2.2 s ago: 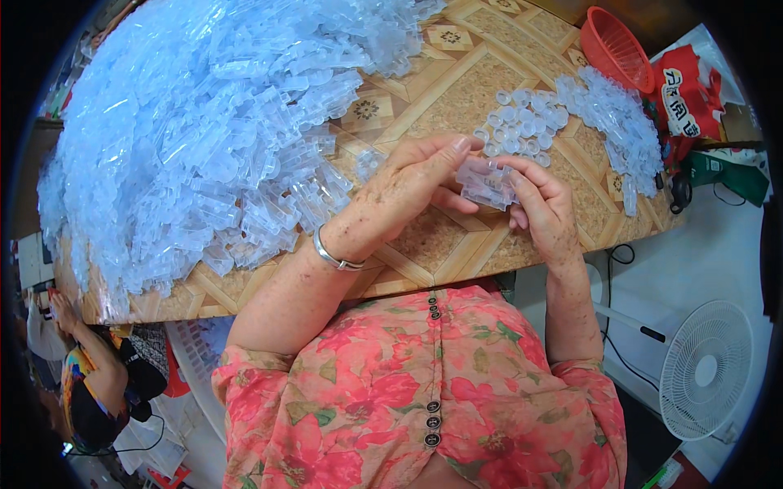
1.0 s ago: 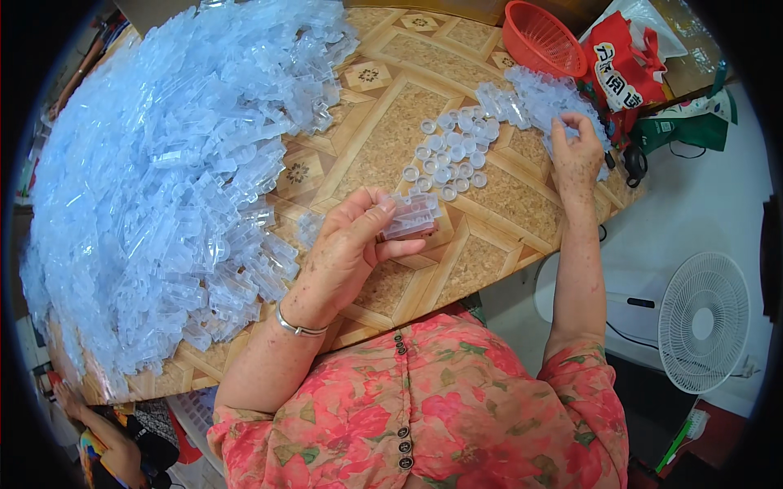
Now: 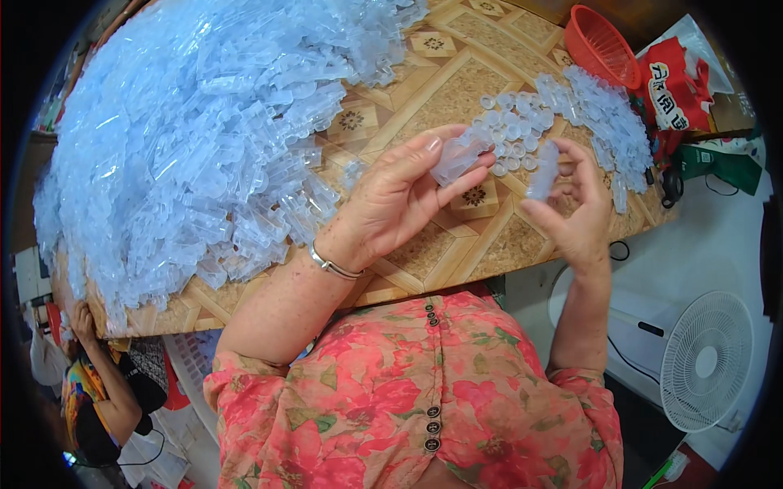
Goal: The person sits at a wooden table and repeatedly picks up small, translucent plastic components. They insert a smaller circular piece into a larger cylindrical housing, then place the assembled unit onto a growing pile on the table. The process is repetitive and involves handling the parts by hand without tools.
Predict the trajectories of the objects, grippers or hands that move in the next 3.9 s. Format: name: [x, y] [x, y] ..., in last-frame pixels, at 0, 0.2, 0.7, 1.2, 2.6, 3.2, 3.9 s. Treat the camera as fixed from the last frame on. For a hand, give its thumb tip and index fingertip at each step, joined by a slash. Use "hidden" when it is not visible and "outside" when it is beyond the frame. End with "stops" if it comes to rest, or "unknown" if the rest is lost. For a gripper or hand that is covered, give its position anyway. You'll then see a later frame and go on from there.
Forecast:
translucent plastic housing: [458, 159] [462, 163] [480, 164] [481, 170] [475, 195] stops
translucent plastic shell with round hole: [543, 171] [487, 169] [484, 162] [485, 168] [478, 194] stops
small round plastic cap: hidden hidden hidden hidden hidden [531, 168] [553, 171]
left hand: [438, 132]/[471, 129] [450, 144]/[479, 126] [470, 165]/[489, 122] [473, 178]/[491, 125] [455, 200]/[467, 173] [455, 204]/[470, 174] [458, 208]/[465, 174]
right hand: [518, 205]/[550, 143] [461, 206]/[508, 132] [454, 203]/[504, 130] [454, 207]/[505, 135] [479, 209]/[488, 182] [527, 179]/[530, 163] [550, 178]/[553, 164]

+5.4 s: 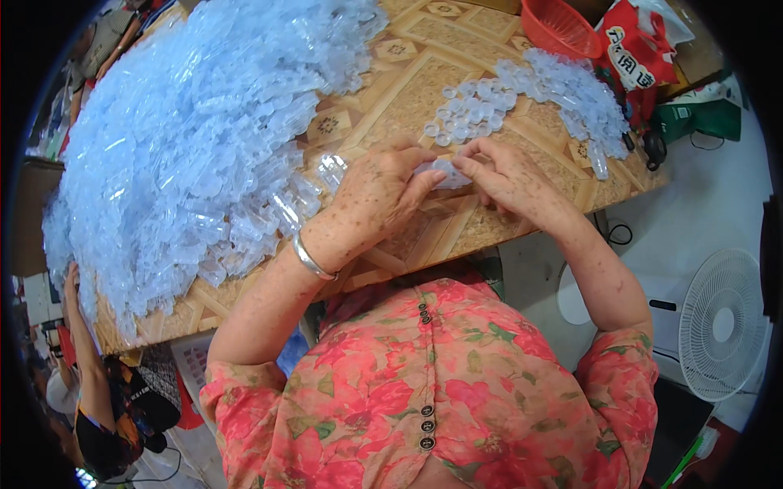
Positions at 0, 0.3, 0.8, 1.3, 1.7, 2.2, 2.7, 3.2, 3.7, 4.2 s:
translucent plastic housing: [445, 175] [440, 179] [446, 192] [445, 191] [388, 250] hidden hidden hidden hidden hidden
translucent plastic shell with round hole: [448, 175] [442, 179] [447, 192] [446, 191] [389, 249] hidden hidden hidden hidden hidden
translucent plastic housing: [333, 171] [333, 171] [333, 171] [333, 171] [333, 171] [333, 171] [342, 179] [418, 121] [418, 132] [415, 131]
left hand: [437, 177]/[434, 155] [428, 171]/[437, 161] [434, 174]/[449, 173] [434, 173]/[447, 173] [367, 232]/[385, 233] [323, 251]/[308, 206] [339, 199]/[334, 153] [379, 112]/[424, 105] [376, 113]/[428, 111] [382, 123]/[422, 113]
right hand: [457, 165]/[468, 165] [447, 167]/[462, 156] [436, 174]/[449, 183] [439, 172]/[443, 182] [450, 173]/[444, 173] [451, 182]/[446, 185] [450, 195]/[445, 191] [454, 193]/[449, 190] [495, 166]/[500, 155] [553, 160]/[563, 145]

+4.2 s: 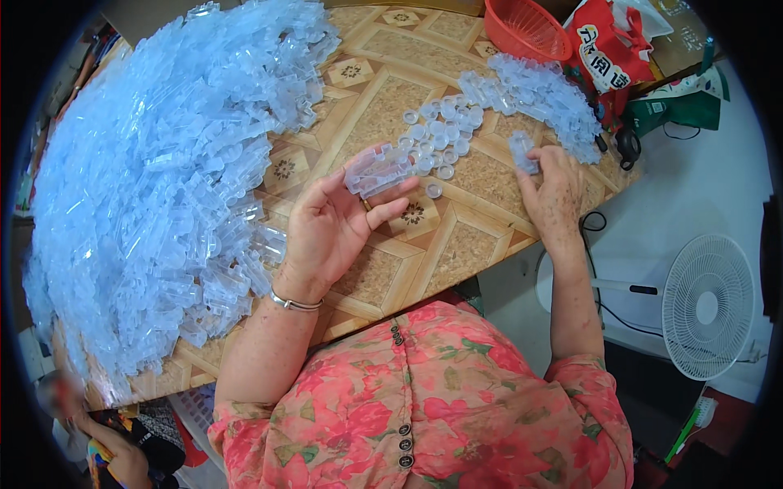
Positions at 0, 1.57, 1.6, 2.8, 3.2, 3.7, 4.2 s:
translucent plastic housing: [378, 171] [388, 176] [388, 177] [404, 182] [403, 179] [410, 189] [412, 219]
translucent plastic shell with round hole: [524, 152] [491, 217] [492, 217] [408, 179] [407, 177] [414, 186] [416, 217]
left hand: [341, 168]/[384, 146] [357, 164]/[394, 146] [359, 164]/[395, 145] [385, 192]/[403, 138] [386, 194]/[402, 137] [412, 214]/[412, 150] [400, 228]/[411, 202]
right hand: [524, 175]/[534, 158] [511, 234]/[485, 190] [511, 235]/[486, 189] [396, 220]/[423, 145] [394, 216]/[422, 142] [408, 217]/[430, 160] [422, 232]/[429, 205]

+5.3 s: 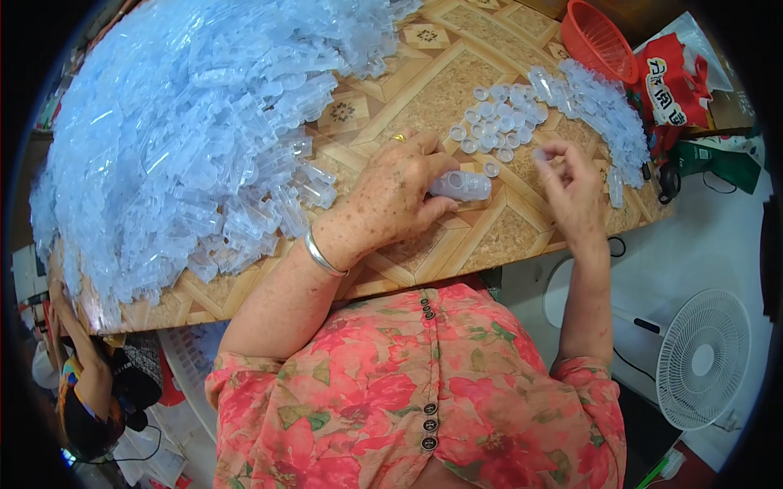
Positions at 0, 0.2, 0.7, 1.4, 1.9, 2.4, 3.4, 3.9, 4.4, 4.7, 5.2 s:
translucent plastic housing: [460, 186] [458, 186] [461, 183] [455, 187] [447, 200] [435, 196] hidden hidden hidden hidden hidden
translucent plastic shell with round hole: [464, 185] [462, 184] [463, 183] [457, 187] [448, 201] [436, 196] hidden hidden hidden hidden hidden
small round plastic cap: [538, 155] [532, 157] [516, 162] [489, 171] [464, 180] [439, 190] hidden hidden hidden hidden hidden
translucent plastic housing: hidden hidden hidden hidden hidden hidden hidden hidden hidden [393, 30] [460, 184]
left hand: [444, 204]/[456, 169] [445, 200]/[454, 169] [453, 200]/[454, 174] [452, 179]/[452, 168] [441, 183]/[457, 178] [446, 193]/[458, 175] [372, 149]/[382, 102] outside outside [381, 39]/[385, 25] [442, 162]/[445, 149]
right hand: [536, 166]/[540, 154] [480, 196]/[487, 174] [462, 192]/[468, 172] [465, 174]/[470, 179] [443, 184]/[452, 190] [451, 182]/[451, 184] [466, 192]/[464, 190] [457, 213]/[455, 204] [456, 213]/[454, 201] [464, 203]/[462, 193] [470, 201]/[474, 171]

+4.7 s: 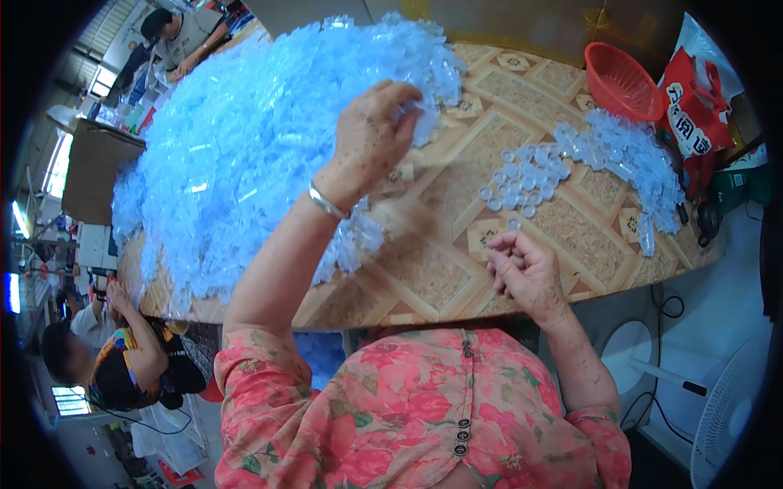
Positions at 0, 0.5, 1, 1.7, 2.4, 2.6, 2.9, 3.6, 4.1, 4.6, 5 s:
translucent plastic housing: [412, 112] [479, 233] [464, 273] [477, 236] [471, 220] [471, 224] [474, 246] [609, 211] [606, 203] stops
translucent plastic housing: hidden [447, 96] [447, 96] [447, 96] [447, 96] [447, 96] [447, 96] [447, 96] [462, 92] [463, 126] [468, 206]
left hand: [415, 115]/[417, 103] [467, 219]/[473, 207] [475, 265]/[476, 197] [467, 251]/[482, 219] [451, 217]/[474, 210] [456, 222]/[477, 215] [462, 242]/[477, 239] [474, 265]/[489, 234] [471, 242]/[481, 224] [454, 214]/[458, 185] [462, 225]/[477, 208]
right hand: [490, 255]/[490, 246] [493, 253]/[499, 227] [464, 304]/[468, 229] [457, 277]/[490, 204] [602, 177]/[607, 157] [583, 181]/[589, 158] [481, 267]/[480, 221] [608, 219]/[625, 194] [463, 106]/[477, 74] [477, 147]/[479, 136] [460, 237]/[465, 225]

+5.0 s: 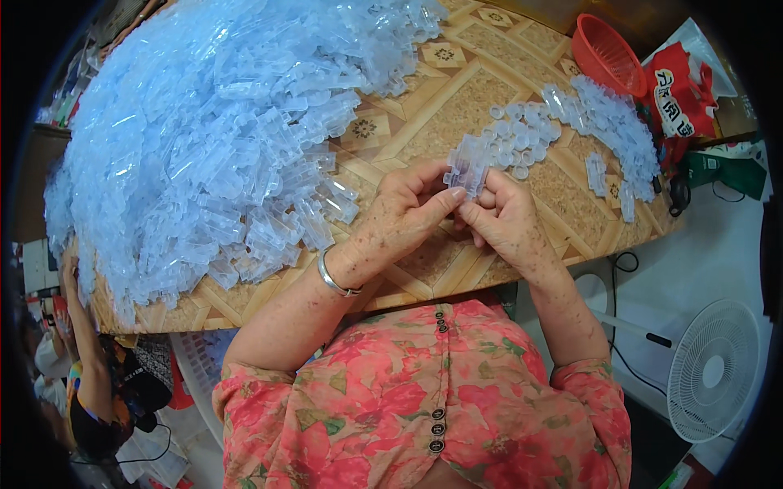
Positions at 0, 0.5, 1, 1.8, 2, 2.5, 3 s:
translucent plastic housing: [469, 166] [466, 179] [471, 195] [577, 189] [581, 183] hidden hidden
left hand: [458, 187]/[471, 168] [455, 184]/[467, 180] [456, 201]/[469, 189] [455, 219]/[464, 194] [457, 220]/[464, 197] [462, 221]/[467, 197] [469, 215]/[470, 196]
right hand: [454, 201]/[454, 187] [467, 209]/[485, 154] [457, 220]/[475, 171] [576, 203]/[592, 187] [571, 199]/[580, 180] [577, 135]/[568, 115] [526, 74]/[515, 51]

